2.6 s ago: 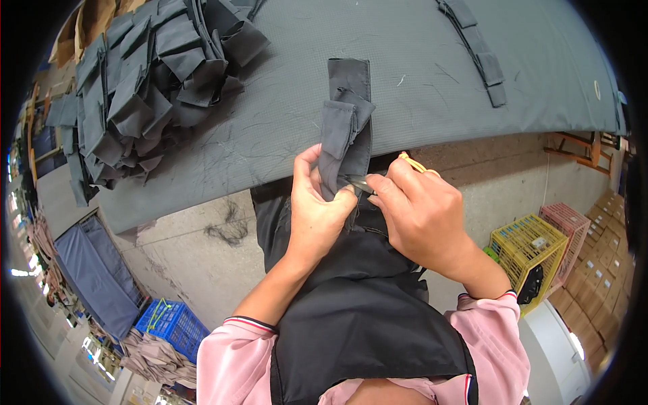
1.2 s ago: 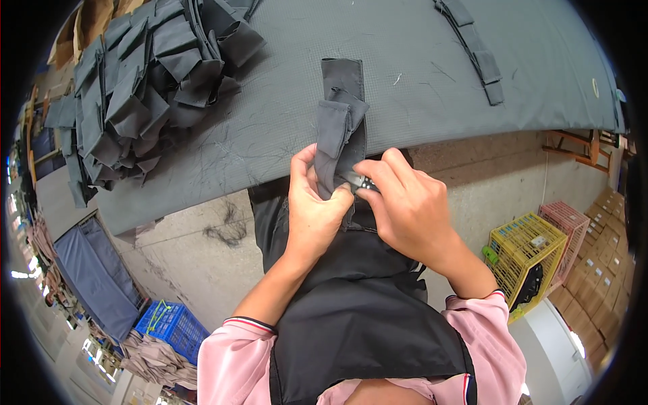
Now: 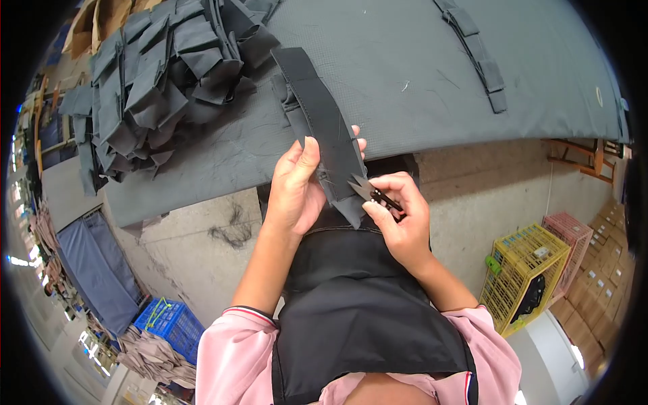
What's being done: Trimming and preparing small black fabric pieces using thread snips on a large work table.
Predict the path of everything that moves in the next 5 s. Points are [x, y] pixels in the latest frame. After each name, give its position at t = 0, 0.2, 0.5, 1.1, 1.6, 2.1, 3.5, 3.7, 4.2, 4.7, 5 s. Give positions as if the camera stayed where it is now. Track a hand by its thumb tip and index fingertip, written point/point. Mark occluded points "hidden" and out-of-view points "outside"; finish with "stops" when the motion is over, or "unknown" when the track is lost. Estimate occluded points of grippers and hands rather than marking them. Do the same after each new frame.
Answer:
dark grey fabric strip with loops: [326, 132] [323, 134] [324, 136] [332, 142] [336, 149] [347, 161] [339, 168] [340, 166] [342, 161] [350, 169] [366, 185]
black thread snips with orange cord: [377, 195] [371, 208] [363, 209] [370, 180] [370, 186] [373, 183] [393, 198] [390, 203] [386, 222] [387, 192] [379, 210]
left hand: [306, 133]/[340, 125] [301, 132]/[339, 125] [305, 134]/[340, 126] [313, 146]/[345, 149] [317, 153]/[348, 153] [324, 164]/[344, 171] [316, 166]/[327, 174] [316, 165]/[326, 171] [320, 165]/[331, 166] [326, 170]/[340, 171] [341, 178]/[358, 177]
right hand: [367, 203]/[373, 184] [364, 212]/[372, 194] [362, 215]/[365, 200] [365, 184]/[372, 165] [370, 193]/[374, 176] [372, 191]/[376, 175] [385, 203]/[390, 189] [383, 208]/[389, 191] [379, 236]/[380, 218] [390, 205]/[392, 187] [391, 216]/[386, 200]

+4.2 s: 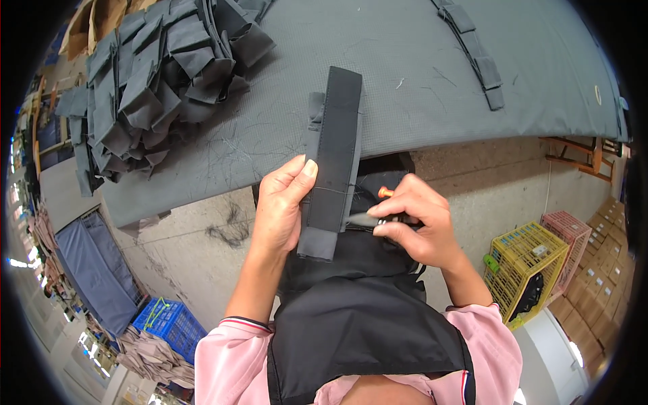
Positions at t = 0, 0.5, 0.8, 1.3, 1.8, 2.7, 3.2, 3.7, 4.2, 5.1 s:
dark grey fabric strip with loops: [335, 160] [342, 167] [359, 184] [346, 159] [340, 158] [333, 156] [333, 158] [327, 161] [331, 165] [336, 168]
black thread snips with orange cord: [380, 221] [380, 191] [373, 209] [388, 200] [400, 197] [387, 199] [382, 192] [373, 184] [345, 200] [351, 202]
left hand: [313, 164]/[324, 165] [319, 169]/[333, 170] [334, 177]/[351, 176] [321, 166]/[335, 155] [316, 162]/[328, 152] [309, 163]/[323, 152] [312, 164]/[324, 155] [310, 158]/[328, 148] [325, 168]/[360, 163] [331, 174]/[369, 167]
right hand: [373, 235]/[374, 217] [384, 203]/[386, 185] [385, 214]/[380, 199] [384, 209]/[392, 193] [390, 200]/[401, 183] [377, 204]/[386, 184] [377, 200]/[385, 183] [372, 193]/[377, 177] [339, 203]/[344, 186] [347, 206]/[351, 188]

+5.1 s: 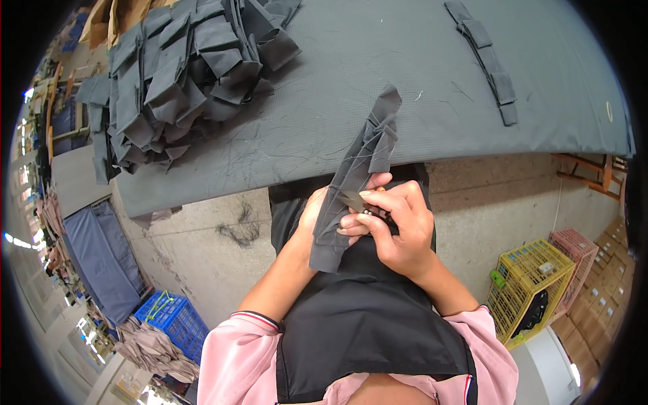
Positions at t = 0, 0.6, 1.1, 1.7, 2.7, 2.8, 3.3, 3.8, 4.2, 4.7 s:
dark grey fabric strip with loops: [354, 174] [340, 164] [347, 172] [353, 174] [353, 170] [356, 177] [357, 179] [356, 185] [365, 187] [383, 226]
black thread snips with orange cord: [368, 208] [377, 216] [379, 209] [381, 213] [377, 203] [381, 201] [406, 180] [411, 176] [402, 172] [436, 163]
left hand: [349, 180]/[386, 176] [319, 161]/[335, 158] [326, 163]/[342, 161] [332, 167]/[349, 162] [343, 179]/[355, 175] [336, 171]/[353, 167] [349, 168]/[356, 168] [346, 172]/[355, 172] [365, 186]/[363, 179] [358, 233]/[358, 228]
right hand: [364, 211]/[369, 194] [374, 222]/[380, 203] [376, 214]/[382, 196] [374, 217]/[384, 201] [355, 203]/[368, 177] [357, 205]/[368, 179] [399, 183]/[408, 165] [405, 177]/[411, 166] [401, 178]/[408, 160] [404, 162]/[407, 157]

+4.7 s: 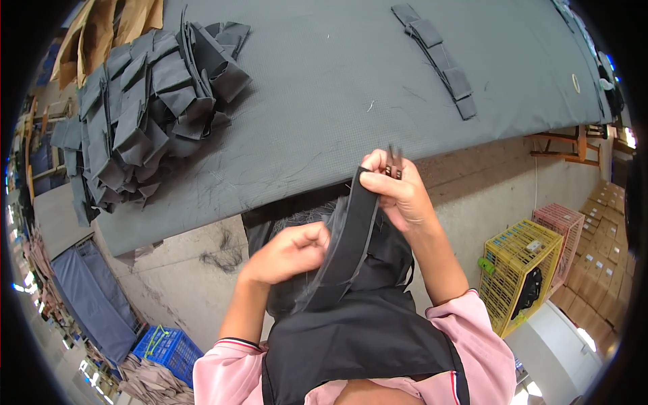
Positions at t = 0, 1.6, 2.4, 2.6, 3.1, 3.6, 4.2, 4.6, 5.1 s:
dark grey fabric strip with loops: [349, 238] [329, 209] [313, 171] [324, 162] [356, 132] [368, 141] [360, 139] [354, 140] [353, 146]
black thread snips with orange cord: [393, 170] [375, 180] [392, 158] [411, 146] [430, 122] [398, 65] [401, 124] [404, 124] [384, 119]
left hand: [326, 248]/[327, 243] [334, 212]/[339, 185] [337, 178]/[330, 142] [339, 172]/[346, 134] [369, 150]/[379, 109] [355, 111]/[357, 99] [368, 124]/[367, 122] [353, 123]/[360, 122] [360, 135]/[359, 120]
right hand: [361, 174]/[364, 168] [375, 190]/[367, 177] [374, 163]/[380, 146] [406, 153]/[409, 131] [433, 129]/[427, 114] [381, 74]/[394, 87] [393, 133]/[402, 109] [395, 130]/[401, 109] [381, 131]/[388, 104]

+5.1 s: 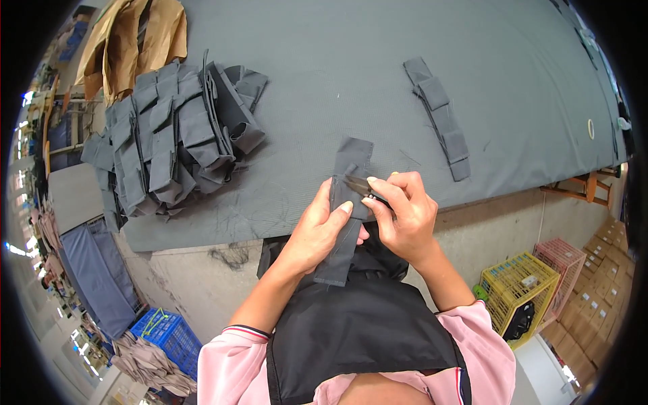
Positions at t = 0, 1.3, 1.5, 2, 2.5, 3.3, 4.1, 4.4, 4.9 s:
dark grey fabric strip with loops: [344, 208] [347, 205] [345, 205] [344, 202] [341, 210] [337, 193] [338, 197] [343, 202] [351, 205]
black thread snips with orange cord: [371, 191] [379, 190] [373, 214] [367, 175] [360, 209] [377, 215] [399, 205] [379, 191] [375, 189]
left hand: [350, 202]/[354, 183] [354, 201]/[355, 183] [355, 207]/[352, 187] [348, 207]/[348, 198] [348, 214]/[350, 210] [334, 194]/[341, 185] [336, 210]/[343, 183] [343, 215]/[349, 185] [348, 216]/[347, 176]
right hand: [368, 199]/[375, 181] [361, 198]/[372, 186] [366, 210]/[371, 201] [355, 183]/[355, 167] [365, 216]/[366, 197] [374, 221]/[379, 208] [389, 210]/[398, 192] [374, 197]/[383, 181] [375, 198]/[381, 176]

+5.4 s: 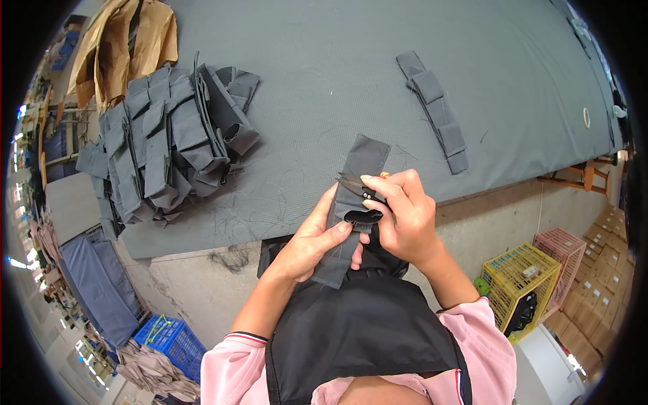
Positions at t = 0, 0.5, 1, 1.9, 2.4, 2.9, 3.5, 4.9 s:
dark grey fabric strip with loops: [351, 208] [328, 192] [307, 170] [314, 174] [316, 179] [313, 174] [309, 184] [312, 186]
black thread snips with orange cord: [367, 191] [379, 163] [357, 240] [342, 243] [364, 251] [336, 260] [364, 230] [365, 237]
left hand: [352, 221]/[349, 180] [324, 181]/[334, 163] [295, 151]/[298, 140] [302, 156]/[313, 145] [305, 161]/[317, 150] [304, 152]/[312, 147] [297, 162]/[302, 143] [306, 170]/[311, 149]
right hand: [370, 199]/[369, 176] [380, 175]/[376, 157] [359, 245]/[359, 227] [348, 250]/[342, 235] [364, 261]/[358, 240] [347, 250]/[335, 243] [361, 235]/[363, 217] [366, 242]/[364, 229]

